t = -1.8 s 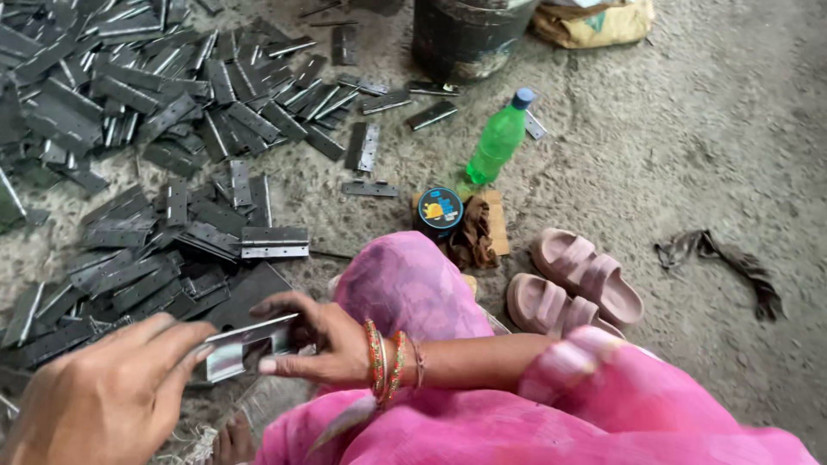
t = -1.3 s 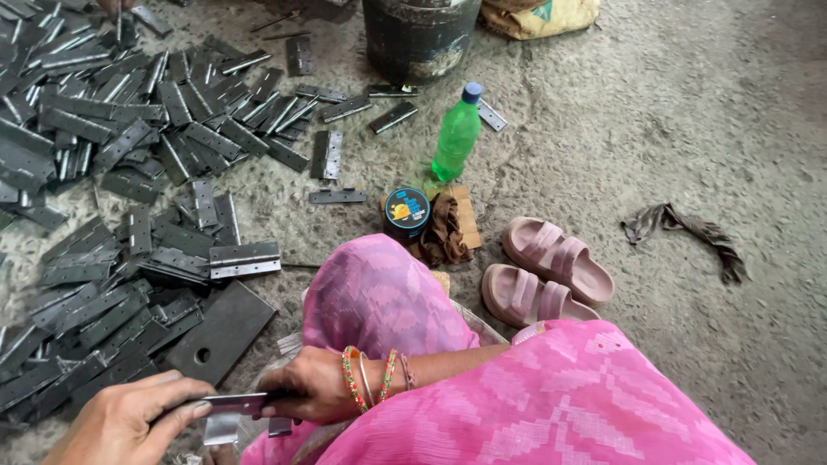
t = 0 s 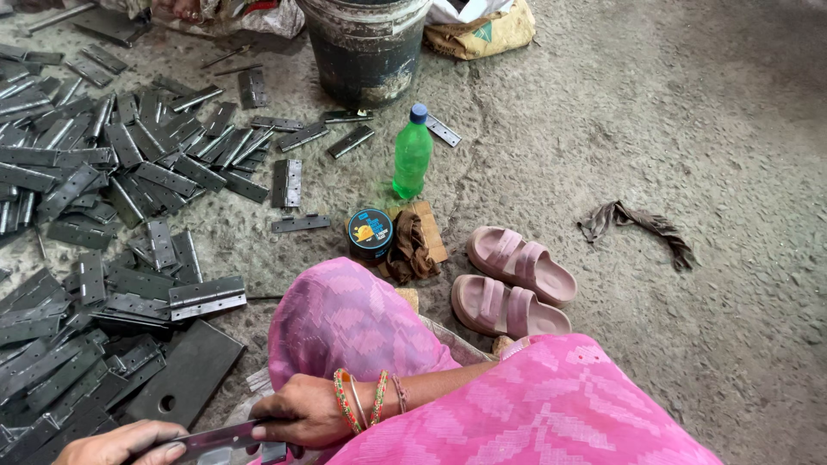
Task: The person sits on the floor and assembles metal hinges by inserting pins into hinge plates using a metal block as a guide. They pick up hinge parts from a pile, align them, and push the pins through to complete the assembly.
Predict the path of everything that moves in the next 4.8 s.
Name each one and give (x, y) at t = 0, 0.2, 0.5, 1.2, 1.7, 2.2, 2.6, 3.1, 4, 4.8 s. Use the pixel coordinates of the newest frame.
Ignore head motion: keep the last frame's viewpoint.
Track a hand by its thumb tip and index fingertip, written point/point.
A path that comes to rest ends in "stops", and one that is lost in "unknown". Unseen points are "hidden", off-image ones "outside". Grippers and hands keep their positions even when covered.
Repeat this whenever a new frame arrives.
single hinge leaf with three knuckles: (220, 443) (220, 443) (252, 429) (371, 246) hidden hidden hidden hidden hidden hidden
left hand: (181, 448)/(180, 440) (181, 432)/(182, 423) (157, 424)/(158, 415) (154, 407)/(160, 404) (142, 415)/(144, 406) (122, 406)/(124, 396) (106, 453)/(92, 444) outside (79, 452)/(67, 452) outside
right hand: (254, 439)/(254, 437) (263, 431)/(266, 431) (303, 411)/(306, 412) (409, 230)/(399, 241) (391, 96)/(384, 81) (275, 273)/(265, 268) (264, 257)/(250, 255) (255, 257)/(240, 255) (265, 263)/(249, 264) (210, 275)/(206, 274)

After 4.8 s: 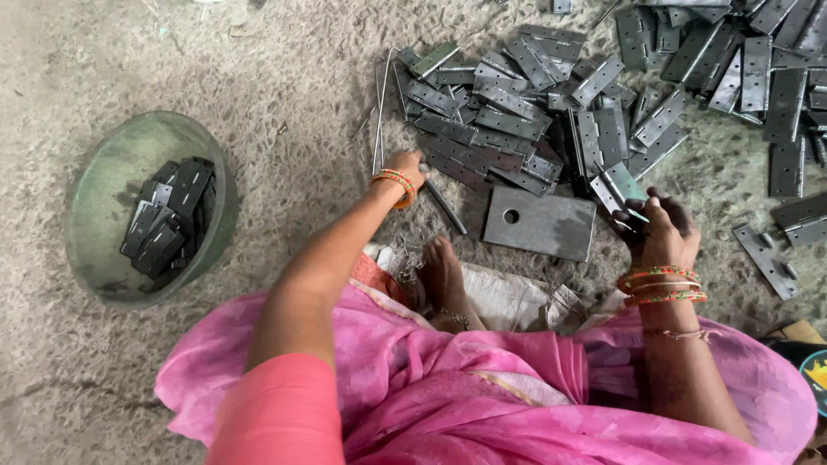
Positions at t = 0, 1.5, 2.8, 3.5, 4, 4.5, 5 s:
dark steel butt hinge: hidden (443, 120) (131, 255) (131, 255) hidden hidden hidden
dark steel butt hinge: hidden (495, 158) (491, 162) (174, 134) hidden hidden hidden
left hand: (431, 174)/(420, 159) (463, 133)/(472, 113) (486, 143)/(461, 138) (187, 147)/(204, 144) (520, 196)/(539, 190) (526, 198)/(561, 189) (538, 191)/(552, 181)

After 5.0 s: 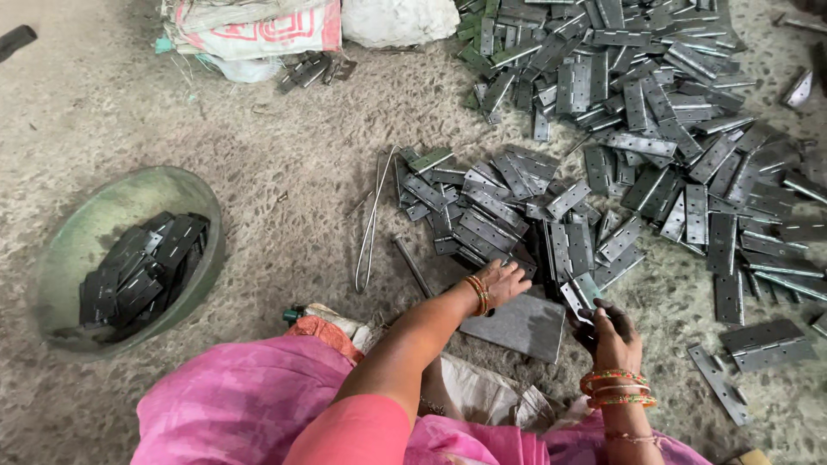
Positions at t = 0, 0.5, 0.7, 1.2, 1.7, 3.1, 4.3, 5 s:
dark steel butt hinge: (498, 267) (511, 271) (502, 313) (367, 202) hidden hidden hidden hidden
dark steel butt hinge: hidden hidden hidden hidden hidden (490, 293) (524, 320) (131, 238)
left hand: (512, 288)/(526, 281) (507, 266)/(522, 253) (507, 304)/(533, 294) (335, 202)/(338, 208) (441, 230)/(436, 232) (486, 294)/(486, 285) (517, 305)/(521, 307) (455, 217)/(453, 214)
right hand: (602, 312)/(599, 301) (599, 316)/(595, 306) (602, 317)/(598, 306) (603, 314)/(599, 305) (603, 316)/(599, 306) (598, 308)/(595, 298) (564, 318)/(559, 312) (567, 318)/(566, 309)

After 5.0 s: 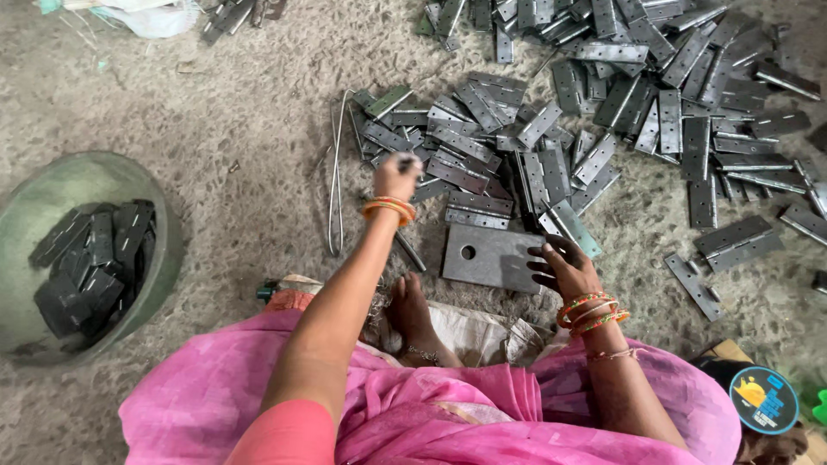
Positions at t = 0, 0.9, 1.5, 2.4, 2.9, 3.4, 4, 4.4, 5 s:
dark steel butt hinge: (459, 172) (454, 153) (476, 245) (508, 241) (481, 249) (370, 159) (124, 231) stops
dark steel butt hinge: (478, 211) (478, 211) (478, 211) (478, 211) (478, 211) (478, 211) (478, 211) (482, 213) (456, 194)
left hand: (421, 159)/(420, 156) (448, 144)/(447, 137) (469, 268)/(468, 253) (494, 253)/(490, 225) (473, 249)/(499, 224) (335, 150)/(335, 143) (427, 190)/(428, 191) (472, 215)/(471, 199) (415, 177)/(411, 171)
right hand: (547, 246)/(545, 237) (538, 249)/(537, 239) (526, 254)/(531, 244) (540, 253)/(550, 229) (548, 254)/(550, 235) (553, 252)/(549, 235) (545, 255)/(542, 236) (536, 258)/(535, 239) (535, 258)/(534, 240)

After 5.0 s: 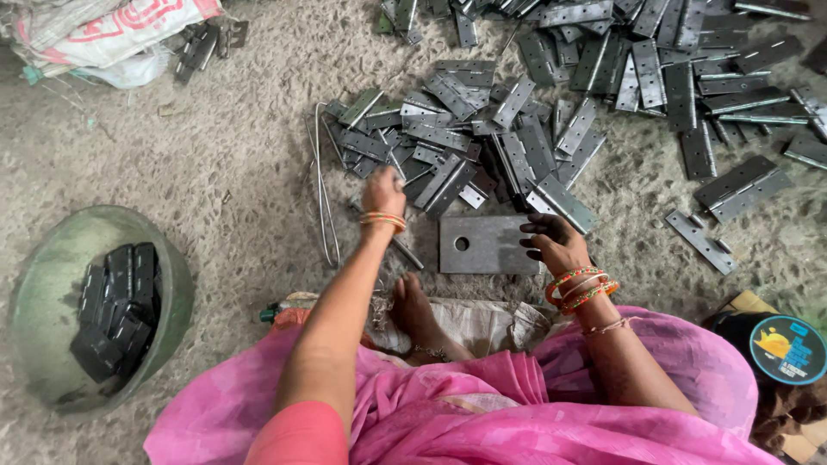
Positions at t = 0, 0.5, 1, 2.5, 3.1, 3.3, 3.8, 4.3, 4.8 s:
dark steel butt hinge: (445, 185) (445, 185) (457, 197) (55, 259) (73, 301) stops
dark steel butt hinge: hidden hidden hidden hidden hidden (372, 170) (381, 208) (485, 247) (506, 243)
left hand: (400, 175)/(396, 171) (426, 186)/(410, 171) (451, 197)/(454, 181) (97, 240)/(125, 217) (407, 169)/(375, 164) (400, 178)/(367, 168) (409, 200)/(409, 203) (472, 264)/(466, 252) (498, 243)/(494, 238)
right hand: (533, 236)/(530, 218) (536, 237)/(531, 218) (525, 246)/(520, 227) (527, 240)/(521, 223) (531, 244)/(523, 226) (529, 245)/(522, 228) (523, 247)/(516, 230) (510, 251)/(516, 240) (517, 240)/(520, 223)

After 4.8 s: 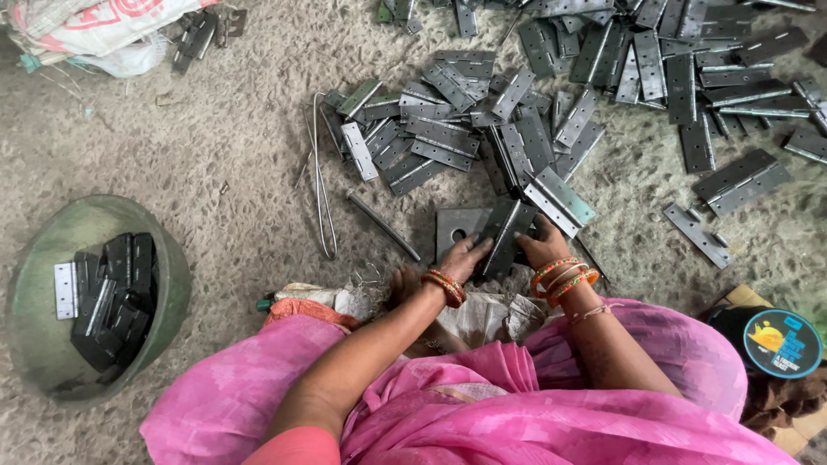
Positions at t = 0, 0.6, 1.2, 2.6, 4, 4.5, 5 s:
dark steel butt hinge: (504, 236) (191, 166) (107, 258) stops
shiny steel butt hinge: (359, 151) (359, 151) (355, 145) (491, 229) (491, 267) (469, 224) (478, 233)
left hand: (495, 236)/(492, 231) (198, 182)/(221, 167) (370, 165)/(345, 153) (483, 219)/(483, 220) (501, 268)/(502, 263) (485, 229)/(472, 224) (478, 234)/(475, 213)
right hand: (514, 232)/(518, 216) (519, 227)/(518, 215) (520, 240)/(520, 228) (504, 200)/(502, 198) (501, 231)/(492, 232) (567, 215)/(564, 210) (575, 205)/(572, 204)

